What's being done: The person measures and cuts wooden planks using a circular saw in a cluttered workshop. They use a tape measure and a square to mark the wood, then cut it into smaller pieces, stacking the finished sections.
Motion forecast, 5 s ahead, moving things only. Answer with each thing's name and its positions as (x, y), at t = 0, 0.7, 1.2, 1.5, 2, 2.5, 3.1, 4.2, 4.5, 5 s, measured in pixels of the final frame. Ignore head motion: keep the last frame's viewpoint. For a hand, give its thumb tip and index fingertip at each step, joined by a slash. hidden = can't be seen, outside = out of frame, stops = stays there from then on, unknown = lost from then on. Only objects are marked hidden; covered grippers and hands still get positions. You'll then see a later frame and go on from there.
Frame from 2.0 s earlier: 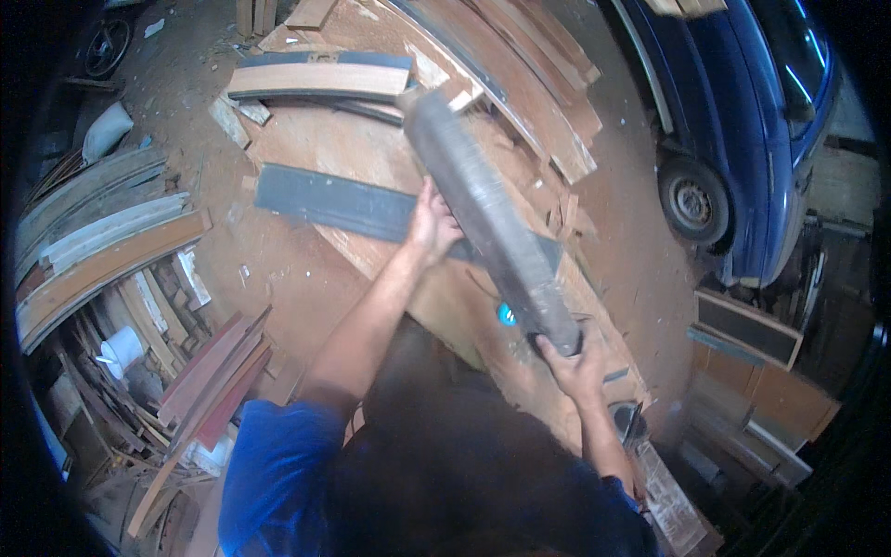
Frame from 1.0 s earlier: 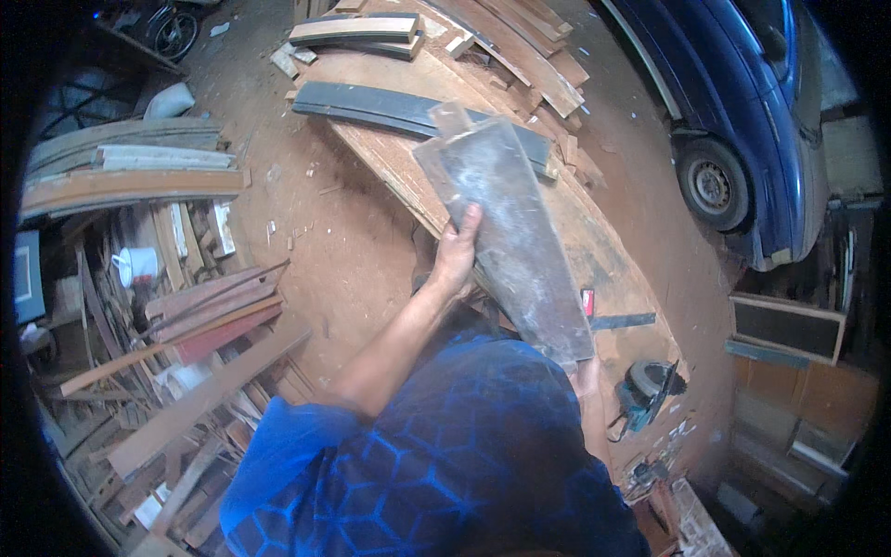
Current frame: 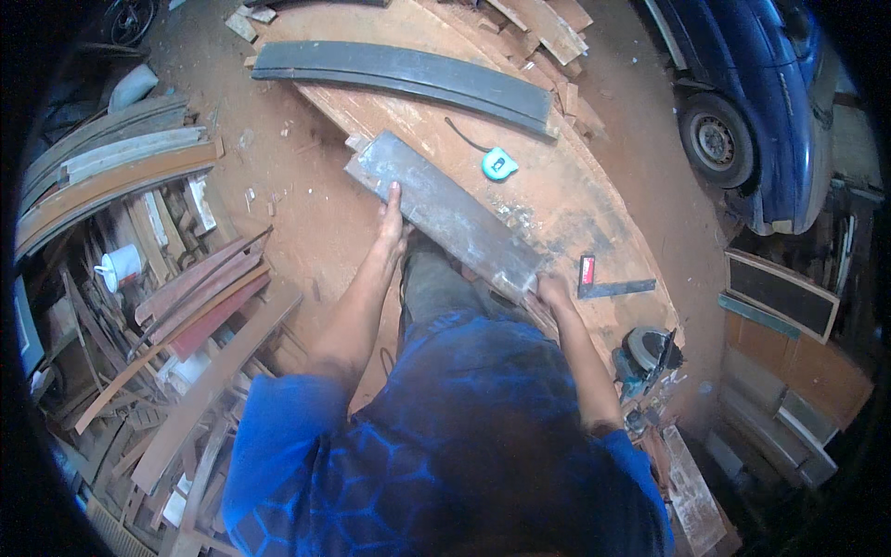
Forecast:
grey weathered plank with tenons and reddish back: (448, 217) (455, 207) (447, 207) (447, 207) (447, 207) (447, 207) (444, 202) (524, 198) (507, 185) (512, 233)
turquoise tape measure: (498, 164) (496, 164) (503, 228) (549, 285) (547, 295) (570, 267) (579, 251) stops
left hand: (392, 186)/(402, 189) (434, 196)/(441, 199) (421, 173)/(417, 171) (390, 115)/(380, 113) (393, 116)/(386, 115) (475, 170)/(476, 168) (555, 515)/(545, 503) (533, 231)/(525, 185) (576, 199)/(555, 183) (605, 216)/(597, 231)
right hand: (540, 264)/(542, 262) (484, 166)/(502, 152) (491, 229)/(496, 227) (541, 280)/(541, 276) (535, 293)/(545, 286) (556, 264)/(564, 258) (516, 287)/(526, 271) (650, 289)/(634, 279) (620, 330)/(623, 325) (604, 358)/(609, 351)

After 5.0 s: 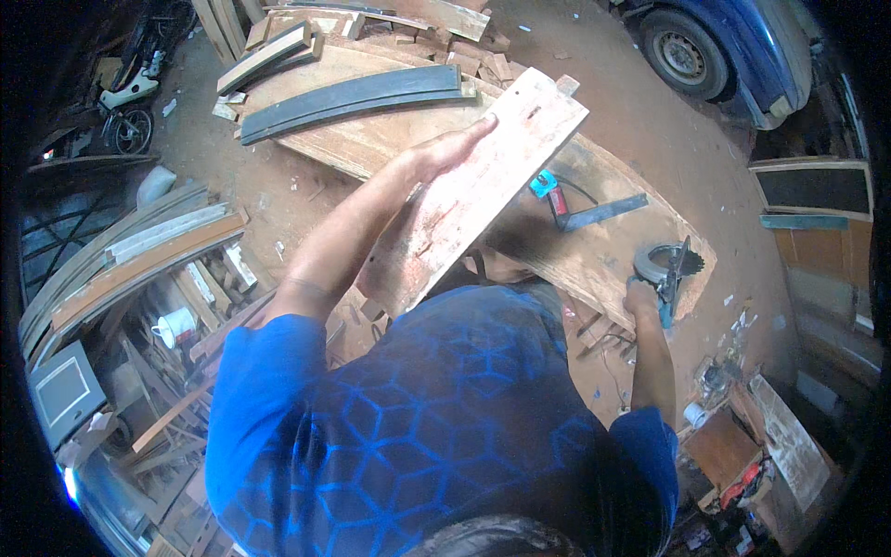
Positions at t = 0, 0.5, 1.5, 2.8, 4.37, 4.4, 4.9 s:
grey weathered plank with tenons and reddish back: (473, 188) (585, 221) (611, 274) (611, 277) (627, 210) (620, 210) (575, 214)
teal circular saw: (667, 276) (706, 322) (702, 395) (704, 349) (731, 325) (727, 318) (693, 291)
left hand: (493, 118)/(513, 142) (638, 252)/(606, 224) (627, 313)/(665, 281) (636, 323)/(675, 289) (632, 298)/(644, 227) (628, 297)/(638, 228) (599, 279)/(601, 239)
right hand: (626, 295)/(632, 287) (678, 334)/(686, 321) (684, 411)/(684, 406) (696, 361)/(698, 356) (713, 330)/(720, 324) (706, 323)/(712, 317) (670, 310)/(675, 300)

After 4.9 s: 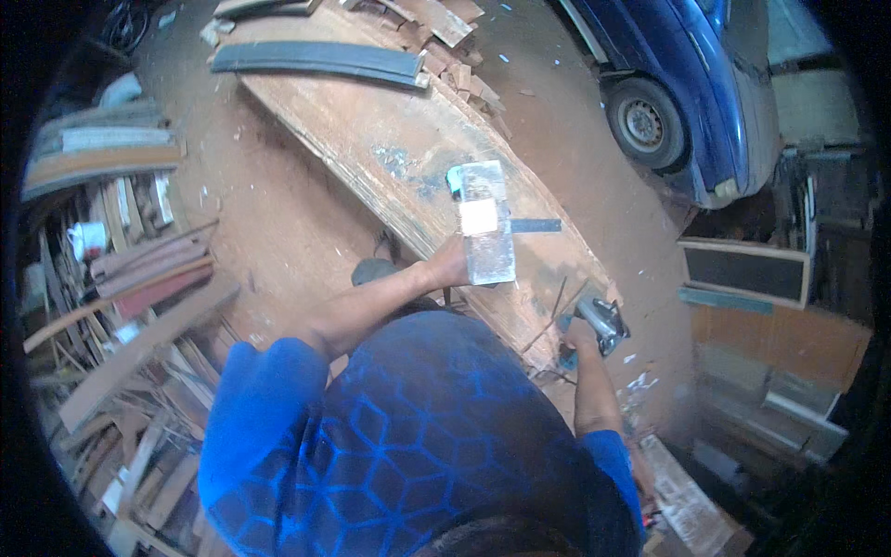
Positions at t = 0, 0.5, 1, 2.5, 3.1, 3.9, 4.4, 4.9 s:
grey weathered plank with tenons and reddish back: (484, 223) (531, 252) (556, 296) (531, 250) (424, 185) (323, 101) outside outside
left hand: (492, 282)/(502, 243) (508, 291)/(497, 204) (517, 309)/(527, 231) (521, 293)/(521, 202) (457, 237)/(436, 200) (338, 111)/(317, 124) (275, 36)/(268, 37) (284, 40)/(280, 44)
right hand: (565, 340)/(572, 332) (559, 331)/(573, 326) (571, 295)/(596, 259) (572, 279)/(574, 249) (448, 290)/(477, 269) (353, 171)/(385, 150) (316, 7)/outside outside

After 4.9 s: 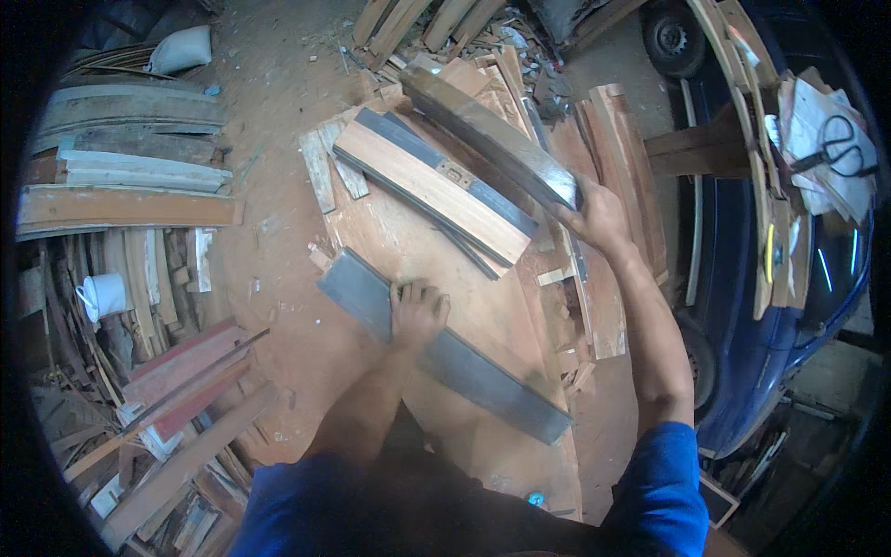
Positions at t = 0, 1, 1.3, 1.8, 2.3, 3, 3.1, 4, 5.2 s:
grey weathered plank with tenons and reddish back: (490, 136) (463, 166) stops
long reddish-brown plank with whitish back: (596, 265) (596, 265) (596, 265) (565, 194) (548, 209) (563, 211) (563, 210) (569, 222) (592, 384)
left hand: (446, 299)/(435, 288) (427, 302)/(419, 299) (429, 304)/(420, 299) (431, 303)/(424, 297) (434, 304)/(425, 297) (431, 306)/(419, 299) (432, 304)/(418, 296) (428, 304)/(412, 295) (431, 293)/(415, 278)
right hand: (557, 212)/(574, 184) (537, 210)/(544, 195) (568, 281)/(582, 256) (598, 274)/(602, 267) (562, 311)/(576, 287) (561, 220)/(579, 228) (565, 219)/(585, 226) (590, 290)/(608, 294) (569, 494)/(580, 494)

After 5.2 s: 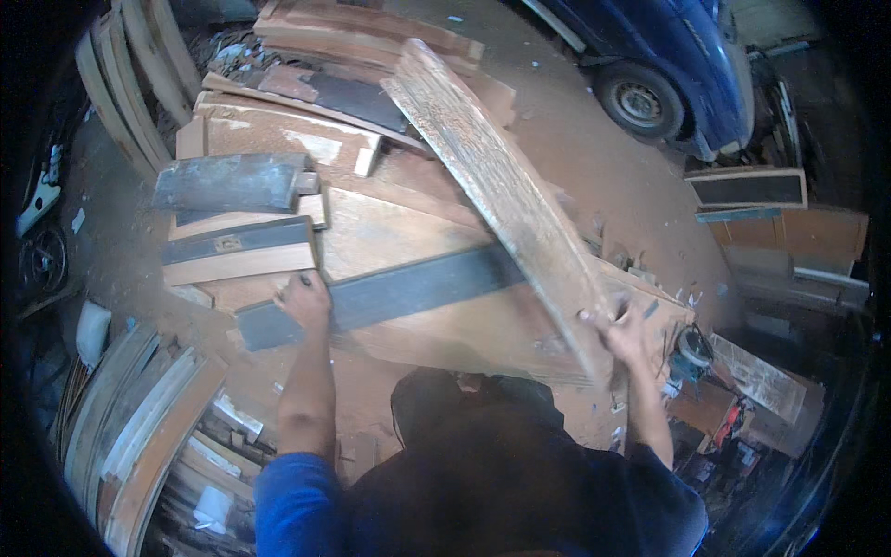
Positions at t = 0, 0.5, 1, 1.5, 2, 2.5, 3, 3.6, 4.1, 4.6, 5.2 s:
long reddish-brown plank with whitish back: (504, 195) (607, 323) (668, 388) (678, 390) (665, 398) (681, 394) (682, 404) (621, 403) (472, 372) (444, 358) (444, 358)
short tan and dark grey plank with mortise: (239, 249) (239, 249) (239, 249) (239, 249) (239, 249) (239, 249) (239, 249) (239, 249) (239, 249) (243, 245) (360, 318)
left hand: (310, 273)/(296, 275) (550, 335)/(553, 335) (634, 382)/(630, 379) (636, 372)/(642, 373) (627, 402)/(612, 406) (655, 411)/(650, 390) (646, 417)/(640, 395) (540, 458)/(568, 447) (345, 367)/(334, 355) (230, 252)/(235, 254) (363, 317)/(366, 303)
right hand: (586, 312)/(604, 301) (610, 313)/(588, 311) unknown

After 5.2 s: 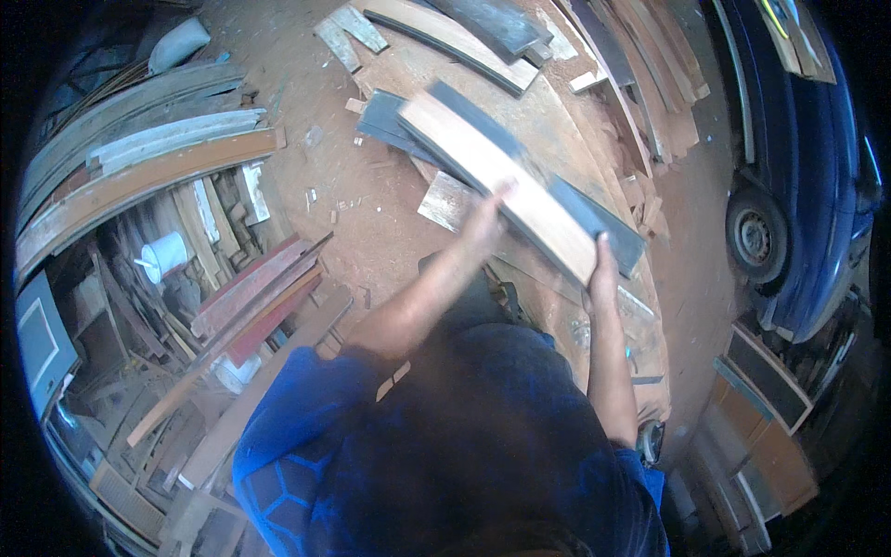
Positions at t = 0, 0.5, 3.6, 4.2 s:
short tan and dark grey plank with mortise: (504, 178) (509, 252) hidden hidden
left hand: (506, 179)/(505, 175) (428, 200)/(416, 185) (500, 393)/(494, 379) (431, 461)/(441, 447)
right hand: (608, 241)/(598, 238) (571, 286)/(588, 286) outside (325, 422)/(318, 419)

